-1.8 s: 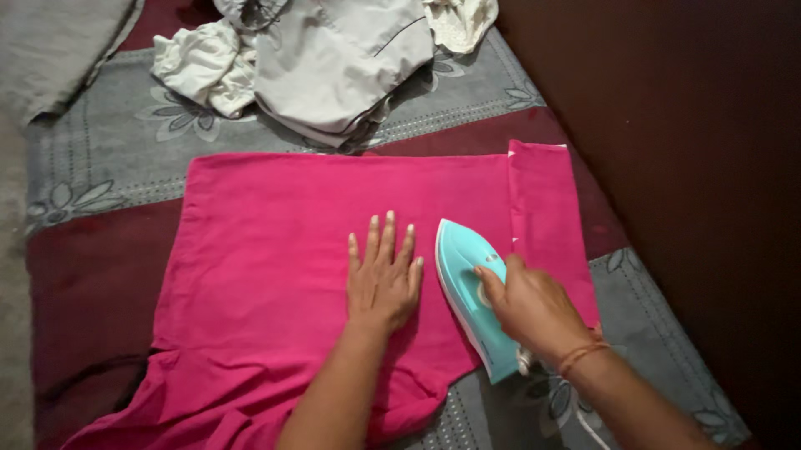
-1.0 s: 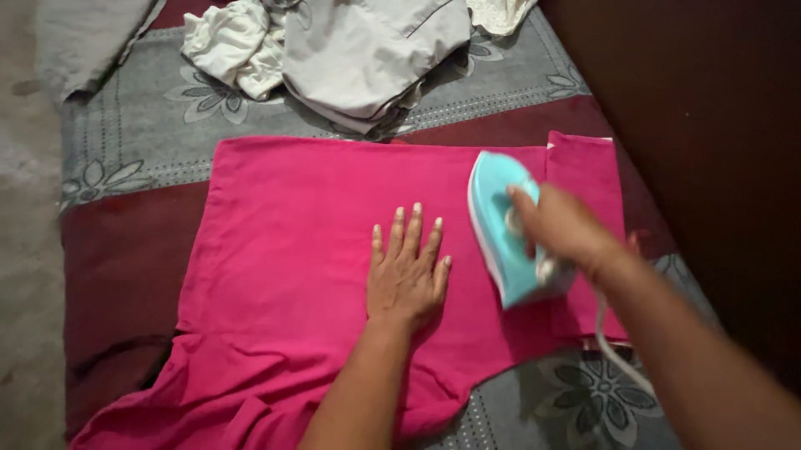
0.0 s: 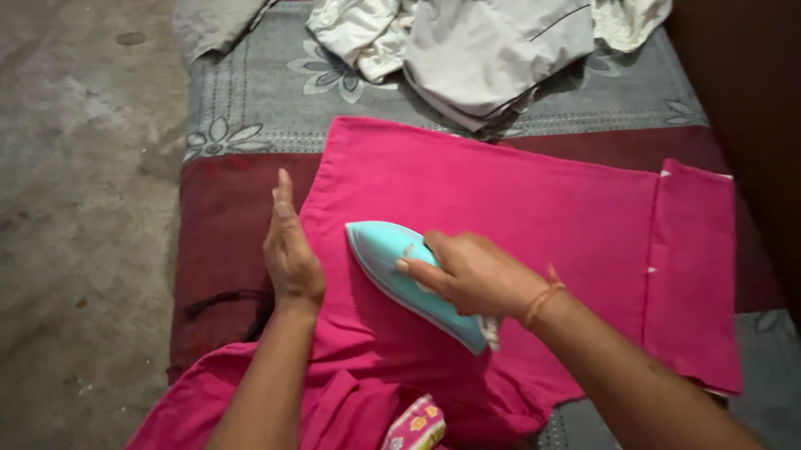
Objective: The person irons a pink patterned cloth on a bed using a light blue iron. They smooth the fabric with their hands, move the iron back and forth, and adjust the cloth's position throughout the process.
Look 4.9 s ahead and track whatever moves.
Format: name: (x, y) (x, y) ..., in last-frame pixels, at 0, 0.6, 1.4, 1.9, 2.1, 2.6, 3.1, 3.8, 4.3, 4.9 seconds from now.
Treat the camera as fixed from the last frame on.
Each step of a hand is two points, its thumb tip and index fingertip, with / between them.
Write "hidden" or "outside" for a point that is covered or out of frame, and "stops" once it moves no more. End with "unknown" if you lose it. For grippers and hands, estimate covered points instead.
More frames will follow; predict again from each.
light blue iron: (411, 278) (333, 277) (365, 119) (408, 186) (420, 164) (402, 147) (357, 121) (315, 188) (278, 261) (482, 336)
pink cloth garment: (463, 281) (415, 263) (405, 241) (426, 251) (444, 252) (437, 234) (393, 212) (385, 245) (408, 239) (430, 264)
left hand: (286, 210)/(286, 175) (222, 234)/(228, 197) (346, 242)/(303, 208) (324, 150)/(315, 144) (342, 121)/(338, 129) (335, 112)/(325, 107) (305, 212)/(286, 202) (274, 272)/(260, 252) (191, 233)/(192, 214) (391, 282)/(378, 236)
right hand: (401, 266)/(432, 273) (324, 272)/(357, 263) (343, 90)/(377, 96) (396, 174)/(431, 176) (405, 148)/(437, 148) (387, 131)/(420, 136) (339, 95)/(375, 108) (294, 161)/(330, 180) (262, 256)/(307, 253) (483, 338)/(506, 330)

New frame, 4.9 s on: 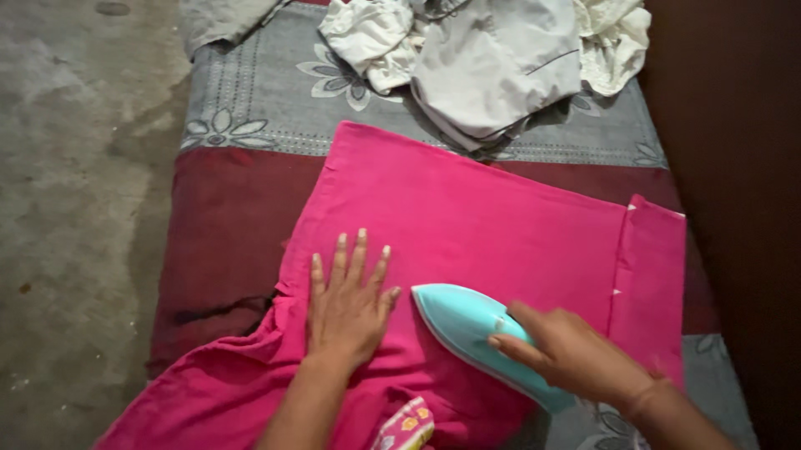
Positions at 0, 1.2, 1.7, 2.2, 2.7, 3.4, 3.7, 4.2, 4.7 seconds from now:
light blue iron: (486, 340) (599, 192) (653, 262) outside outside outside outside outside outside
pink cloth garment: (444, 269) (470, 278) (468, 286) (456, 292) (451, 283) (460, 276) stops
left hand: (400, 284)/(390, 238) (461, 263)/(439, 221) (459, 266)/(438, 222) (513, 337)/(505, 294) (516, 348)/(497, 305) outside outside outside outside
right hand: (489, 342)/(507, 335) (525, 179)/(542, 190) (546, 231)/(550, 244) (579, 362)/(601, 370) (600, 393)/(608, 409) outside/(776, 444) outside outside outside

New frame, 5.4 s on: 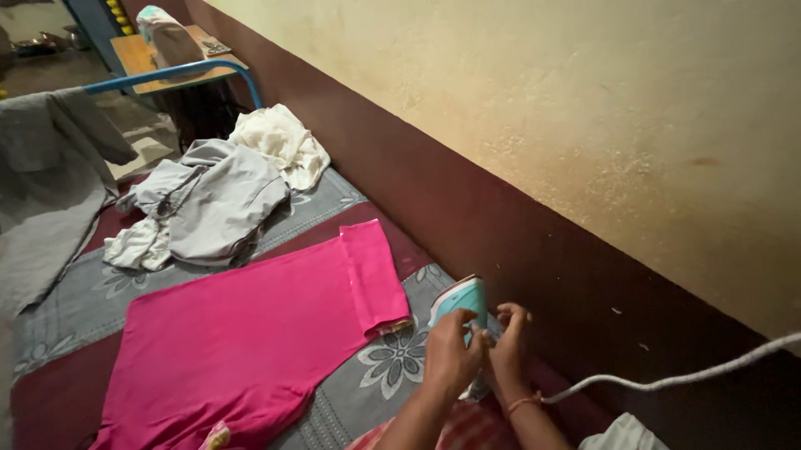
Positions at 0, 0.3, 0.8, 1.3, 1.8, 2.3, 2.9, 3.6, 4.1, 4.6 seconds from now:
left hand: (480, 328)/(473, 314) (467, 320)/(462, 304) (417, 292)/(403, 266) (544, 173)/(496, 114) unknown
right hand: (478, 326)/(501, 307) (465, 310)/(469, 293) (415, 286)/(415, 266) (483, 173)/(504, 119) unknown

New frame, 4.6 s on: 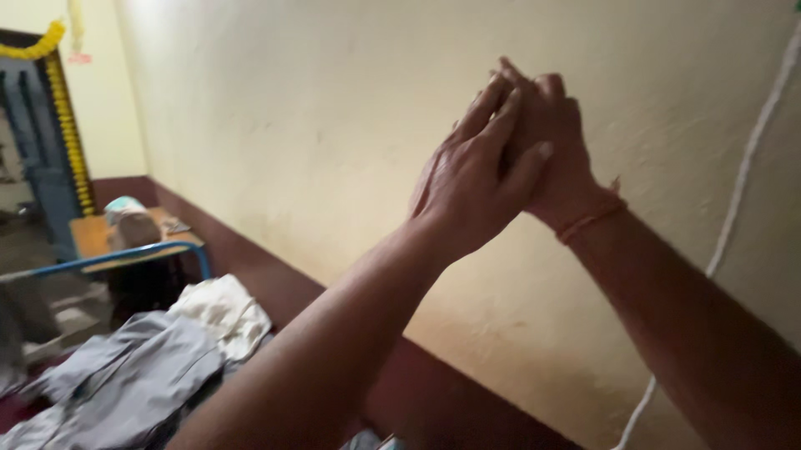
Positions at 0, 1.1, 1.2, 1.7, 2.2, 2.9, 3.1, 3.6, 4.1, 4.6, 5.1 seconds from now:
left hand: (541, 149)/(509, 83) outside outside outside outside outside outside outside outside outside outside
right hand: (479, 132)/(490, 90) outside outside outside outside outside outside outside outside outside outside

